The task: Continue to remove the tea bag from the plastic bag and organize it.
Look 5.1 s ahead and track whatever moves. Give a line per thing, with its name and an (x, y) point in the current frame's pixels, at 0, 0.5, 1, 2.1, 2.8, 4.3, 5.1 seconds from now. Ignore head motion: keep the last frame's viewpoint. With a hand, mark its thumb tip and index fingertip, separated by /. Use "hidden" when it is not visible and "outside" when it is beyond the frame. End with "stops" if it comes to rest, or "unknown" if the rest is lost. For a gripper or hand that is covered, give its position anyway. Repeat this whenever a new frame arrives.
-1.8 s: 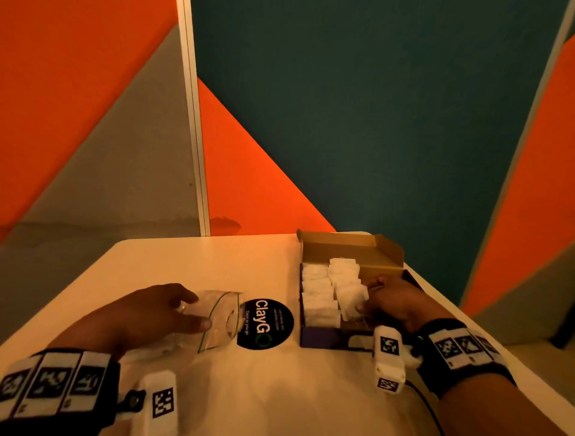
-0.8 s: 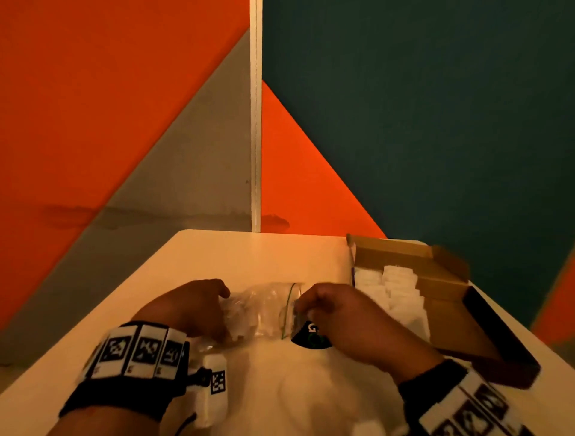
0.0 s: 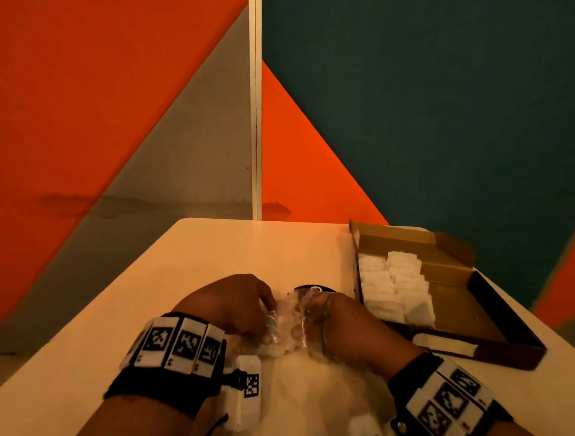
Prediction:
clear plastic zip bag: (292, 324) (297, 327) (301, 307) (301, 283) (302, 287) (279, 287) (306, 265)
white tea bag: hidden hidden hidden (306, 293) (322, 293) (335, 273) (321, 277)
white tea bag: hidden hidden hidden hidden hidden (342, 262) (321, 237)
left hand: (267, 340)/(276, 312) (275, 344)/(283, 316) (274, 311)/(289, 296) (266, 295)/(277, 283) (264, 297)/(277, 288) (235, 297)/(250, 290) (326, 266)/(317, 223)

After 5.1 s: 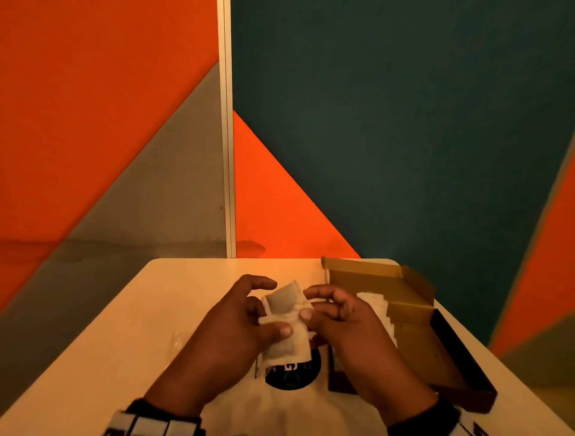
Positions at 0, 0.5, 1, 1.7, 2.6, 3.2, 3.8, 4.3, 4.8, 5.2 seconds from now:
white tea bag: (286, 342) (281, 333) (247, 303) (281, 345) (273, 334) (277, 324) (287, 329) (285, 329) (282, 328) (274, 323)
white tea bag: (286, 298) (305, 306) (320, 308) (301, 326) (292, 312) (289, 292) (291, 295) (314, 320) (317, 337) (313, 313)
left hand: (290, 330)/(282, 287) (280, 330)/(287, 305) (249, 294)/(252, 298) (283, 331)/(290, 325) (268, 319)/(277, 317) (274, 313)/(271, 300) (285, 315)/(283, 306) (283, 312)/(289, 315) (276, 309)/(278, 312) (269, 304)/(277, 311)
right hand: (304, 312)/(300, 297) (314, 304)/(311, 294) (330, 297)/(326, 284) (304, 339)/(293, 311) (296, 316)/(293, 330) (313, 304)/(303, 321) (309, 300)/(290, 298) (304, 308)/(295, 303) (305, 316)/(302, 323) (313, 308)/(306, 310)

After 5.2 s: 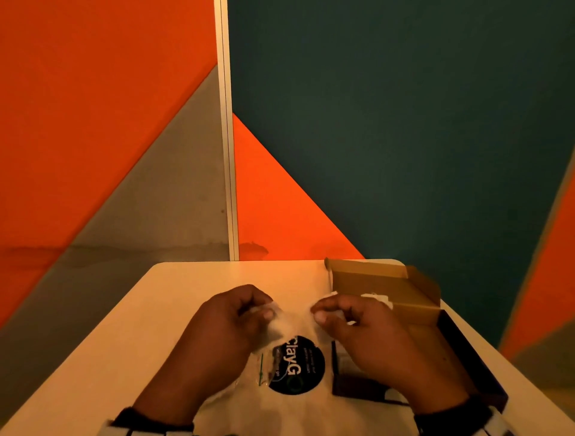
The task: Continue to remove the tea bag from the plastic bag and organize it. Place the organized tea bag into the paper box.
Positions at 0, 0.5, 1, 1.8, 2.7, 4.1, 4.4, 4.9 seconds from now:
clear plastic zip bag: (252, 373) (252, 373) (252, 373) (252, 373) (252, 373) (249, 370) (248, 375) (257, 388)
white tea bag: (274, 327) (275, 335) (283, 359) (291, 318) (301, 323) (390, 360) (397, 364) (397, 364)
white tea bag: (314, 316) (315, 342) (314, 341) (316, 317) (306, 315) (391, 354) (395, 357) (395, 357)
left hand: (269, 308)/(277, 315) (272, 313)/(278, 319) (286, 350)/(296, 338) (294, 321)/(282, 301) (288, 320)/(284, 291) (241, 387)/(235, 349) (240, 418)/(239, 340) (240, 423)/(254, 363)
right hand: (314, 312)/(307, 313) (304, 330)/(298, 325) (310, 319)/(305, 332) (312, 314)/(298, 303) (314, 332)/(311, 300) (401, 364)/(394, 344) (390, 331)/(392, 312) (301, 379)/(285, 383)

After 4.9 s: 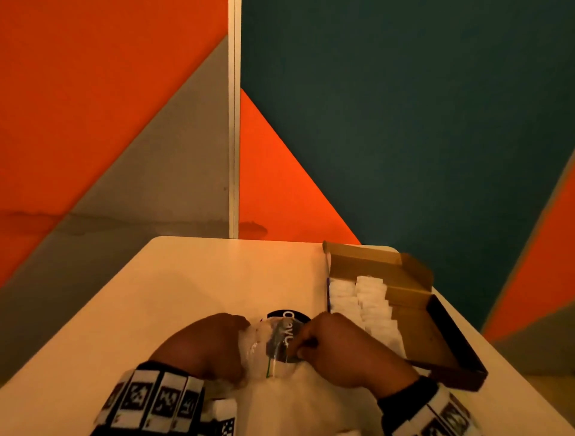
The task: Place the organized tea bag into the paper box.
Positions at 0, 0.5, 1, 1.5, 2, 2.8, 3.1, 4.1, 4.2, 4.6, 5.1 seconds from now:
clear plastic zip bag: (261, 351) (273, 360) (276, 355) (283, 383) (294, 409) (292, 396) (308, 422) outside stops
white tea bag: hidden hidden hidden hidden hidden (319, 372) (348, 348) (331, 388) (328, 390) (303, 346) (334, 362)
white tea bag: hidden hidden hidden hidden hidden (324, 368) (351, 343) (360, 372) (357, 363) (360, 337) (356, 356)
white tea bag: hidden hidden hidden hidden hidden (316, 376) (345, 353) outside stops
left hand: (239, 384)/(252, 333) (253, 380)/(268, 342) (258, 376)/(269, 340) (258, 395)/(266, 357) (271, 412)/(266, 370) (268, 407)/(258, 357) (275, 407)/(265, 345) (333, 384)/(346, 359) (324, 382)/(345, 353) (301, 337)/(298, 329) (322, 339)/(343, 335)
right hand: (299, 347)/(283, 350) (269, 368)/(254, 348) (279, 358)/(264, 347) (293, 375)/(278, 376) (308, 387)/(290, 387) (322, 362)/(324, 348) (356, 342)/(365, 307) (350, 342)/(343, 351) (354, 336)/(348, 347) (375, 336)/(364, 331) (361, 348)/(347, 341)

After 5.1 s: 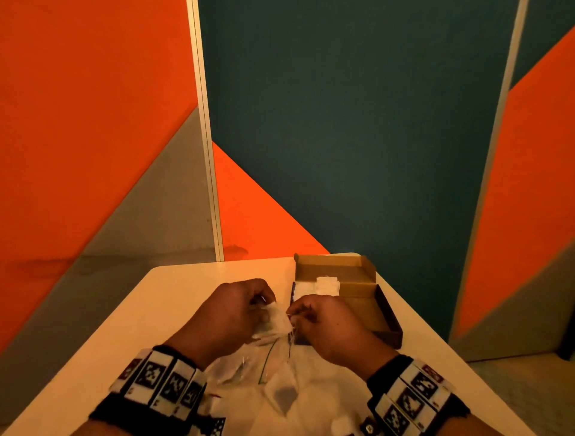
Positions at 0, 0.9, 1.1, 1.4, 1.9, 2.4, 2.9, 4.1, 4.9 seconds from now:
white tea bag: (270, 323) (261, 325) (264, 327) (265, 309) (269, 308) (259, 314) (262, 311) (283, 304) (285, 302)
white tea bag: (291, 322) hidden hidden hidden (286, 315) (297, 315) (297, 325) (288, 326) (289, 300)
left hand: (264, 310)/(275, 305) (251, 307)/(262, 310) (253, 314)/(257, 313) (261, 303)/(262, 294) (266, 302)/(264, 292) (256, 301)/(255, 301) (263, 295)/(269, 296) (276, 298)/(276, 292) (282, 295)/(277, 289)
right hand: (293, 315)/(286, 313) (295, 314)/(289, 314) (295, 303)/(291, 305) (278, 321)/(272, 326) (281, 295)/(264, 272) (308, 304)/(284, 303) (288, 310)/(284, 317) (283, 305)/(274, 306) (289, 298)/(281, 277)

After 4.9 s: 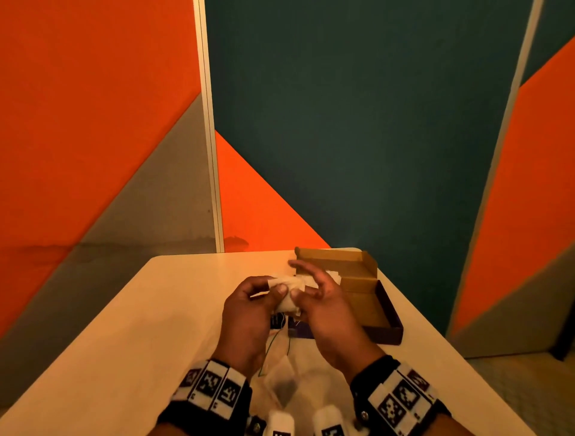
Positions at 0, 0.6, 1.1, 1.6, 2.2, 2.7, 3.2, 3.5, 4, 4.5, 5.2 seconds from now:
white tea bag: (287, 295) (313, 312) (297, 326) (301, 334) (302, 320) (292, 330) (313, 326) (294, 329) (300, 314) (286, 322) (302, 287)
white tea bag: (291, 293) (316, 309) (299, 324) (304, 330) (305, 318) (295, 329) (315, 324) (297, 327) (303, 312) (289, 320) (304, 285)
white tea bag: (282, 381) (282, 389) (290, 335) (289, 350) (275, 303) (271, 326) (250, 306) (268, 317) (270, 316) (271, 292) (284, 295)
left hand: (284, 288)/(279, 282) (294, 369)/(280, 361) (298, 339)/(285, 338) (260, 318)/(268, 319) (270, 294)/(263, 298) (278, 311)/(279, 305) (261, 289)/(261, 289) (273, 296)/(274, 297) (262, 308)/(264, 305) (264, 287)/(264, 278) (278, 291)/(280, 286)
right hand: (291, 291)/(284, 269) (322, 302)/(308, 300) (293, 333)/(289, 335) (298, 331)/(294, 335) (302, 299)/(292, 302) (280, 313)/(277, 322) (311, 315)/(303, 316) (286, 311)/(281, 313) (300, 299)/(293, 303) (291, 308)/(278, 304) (292, 301)/(297, 278)

